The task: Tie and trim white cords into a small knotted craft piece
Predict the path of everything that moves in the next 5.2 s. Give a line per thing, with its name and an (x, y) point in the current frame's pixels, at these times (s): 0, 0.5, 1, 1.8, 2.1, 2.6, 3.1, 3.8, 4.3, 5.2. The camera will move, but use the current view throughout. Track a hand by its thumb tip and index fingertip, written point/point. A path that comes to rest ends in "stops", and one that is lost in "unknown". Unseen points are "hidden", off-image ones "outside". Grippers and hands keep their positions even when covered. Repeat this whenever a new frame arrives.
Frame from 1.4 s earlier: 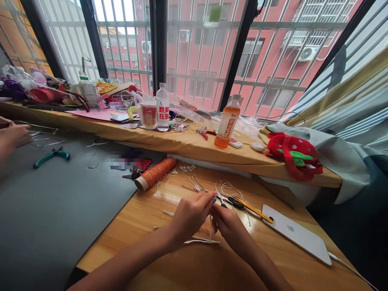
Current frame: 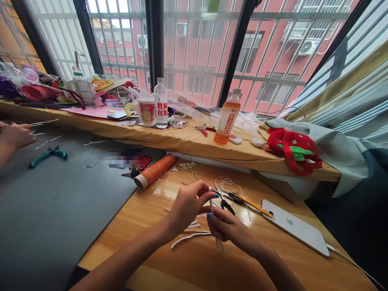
white cord bundle: (212, 215) (213, 215) (211, 212) (209, 209) (208, 206) (206, 204) (203, 201) (202, 200) (201, 200) (200, 194)
left hand: (214, 192)/(210, 195) (212, 188)/(208, 193) (210, 185)/(209, 185) (206, 180)/(205, 183) (208, 185)/(206, 190) (206, 181)/(207, 181) (200, 175)/(202, 174) (199, 174)/(197, 176) (198, 174)/(198, 176) (194, 168)/(192, 174)
right hand: (207, 212)/(196, 217) (211, 213)/(199, 226) (208, 213)/(199, 220) (207, 210)/(200, 224) (206, 210)/(199, 222) (204, 211)/(199, 219) (206, 209)/(198, 218) (205, 209)/(205, 215) (206, 205)/(207, 207) (206, 210)/(208, 219)

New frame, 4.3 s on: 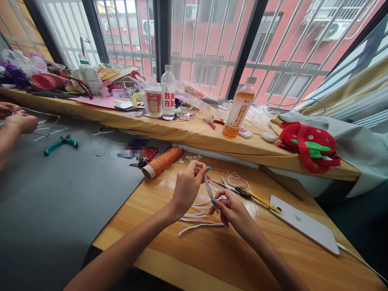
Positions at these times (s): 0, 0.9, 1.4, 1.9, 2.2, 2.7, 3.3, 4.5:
white cord bundle: (210, 192) (209, 187) (219, 192) stops
left hand: (208, 167)/(207, 169) (203, 160)/(201, 166) (213, 181)/(222, 173) (217, 193)/(219, 190) (215, 191)/(214, 192) (214, 191)/(218, 187) (213, 191)/(217, 187) (209, 185)/(214, 190)
right hand: (214, 198)/(214, 199) (213, 202)/(216, 211) (229, 191)/(225, 193) (228, 193)/(224, 191) (226, 193)/(224, 196) (225, 194)/(218, 188) (227, 190)/(224, 198) (240, 187)/(232, 184)

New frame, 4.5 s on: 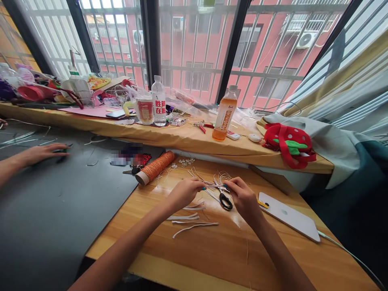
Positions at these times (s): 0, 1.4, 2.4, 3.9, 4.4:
white cord bundle: (212, 192) (208, 188) (211, 195) (219, 185) (215, 185)
left hand: (200, 187)/(206, 191) (190, 182)/(197, 186) (213, 188)/(213, 191) (211, 185)/(213, 189) (213, 190)/(215, 190)
right hand: (228, 186)/(221, 184) (230, 183)/(226, 187) (208, 199)/(208, 207) (218, 189)/(215, 191) (212, 194)/(208, 200)

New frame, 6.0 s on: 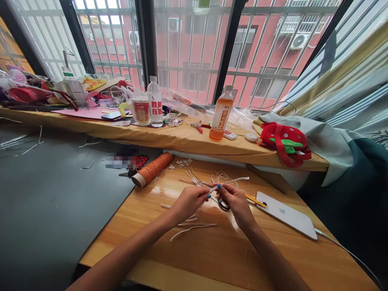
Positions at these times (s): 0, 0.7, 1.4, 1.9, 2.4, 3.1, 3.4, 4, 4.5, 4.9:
white cord bundle: (221, 186) (218, 184) (216, 189) (214, 190) (214, 191) (213, 193) (212, 193) (213, 190) stops
left hand: (208, 196)/(213, 199) (204, 191)/(210, 196) (206, 199)/(212, 207) (209, 203)/(211, 210) (208, 200)/(212, 206) (203, 198)/(202, 205) (202, 197)/(202, 204) (199, 197)/(201, 204) (209, 200)/(209, 193) (209, 200)/(207, 197)
right hand: (219, 186)/(213, 187) (221, 184)/(216, 180) (214, 188)/(213, 193) (214, 189)/(213, 194) (210, 192)/(210, 195) (208, 198)/(207, 197) (209, 196)/(211, 199) (212, 189)/(211, 193) (211, 190)/(212, 196) (211, 190)/(212, 198)

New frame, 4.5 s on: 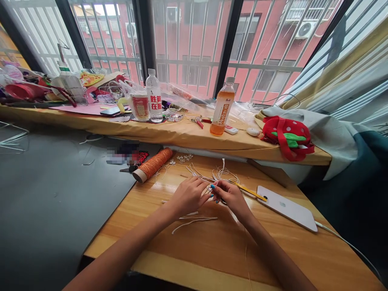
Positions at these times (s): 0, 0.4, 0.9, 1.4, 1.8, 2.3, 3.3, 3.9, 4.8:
white cord bundle: (215, 184) (214, 184) (213, 184) (214, 183) (222, 183) (227, 204) (216, 194) (217, 197) (212, 201)
left hand: (210, 195)/(210, 187) (210, 194)/(208, 192) (203, 193)/(209, 196) (206, 192)/(209, 196) (211, 191)/(212, 193) (206, 189)/(210, 185) (216, 195)/(217, 195) (215, 189)/(217, 199) (209, 186)/(211, 188)
right hand: (212, 184)/(213, 190) (212, 185)/(213, 192) (211, 186)/(212, 190) (212, 185)/(212, 191) (220, 186)/(216, 176) (218, 193)/(216, 195) (216, 191)/(215, 190) (213, 191)/(215, 201) (212, 192)/(204, 199)

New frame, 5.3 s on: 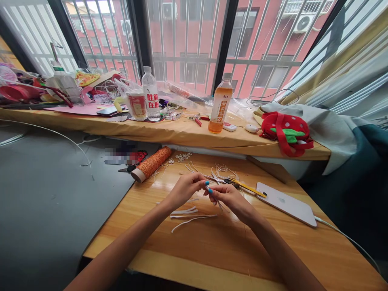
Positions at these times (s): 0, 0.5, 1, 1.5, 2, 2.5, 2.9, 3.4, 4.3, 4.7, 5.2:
white cord bundle: (213, 196) (212, 189) (208, 191) (212, 201) (211, 194) (211, 197) (208, 198) (208, 195) (204, 187) (206, 190) (212, 199)
left hand: (208, 182)/(206, 188) (210, 187)/(214, 183) (206, 185)/(206, 187) (204, 182)/(205, 191) (206, 182)/(206, 184) (203, 182)/(205, 181) (202, 180)/(206, 179) (206, 183)/(211, 183) (202, 181)/(202, 192) (201, 180)/(201, 191) (205, 185)/(208, 186)
right hand: (209, 191)/(206, 199) (212, 189)/(214, 200) (209, 189)/(213, 200) (208, 191)/(208, 201) (207, 186)/(204, 193) (207, 186)/(203, 191) (205, 187)/(202, 194) (205, 190)/(205, 200) (211, 194)/(202, 186) (205, 191)/(201, 194) (206, 191)/(203, 189)

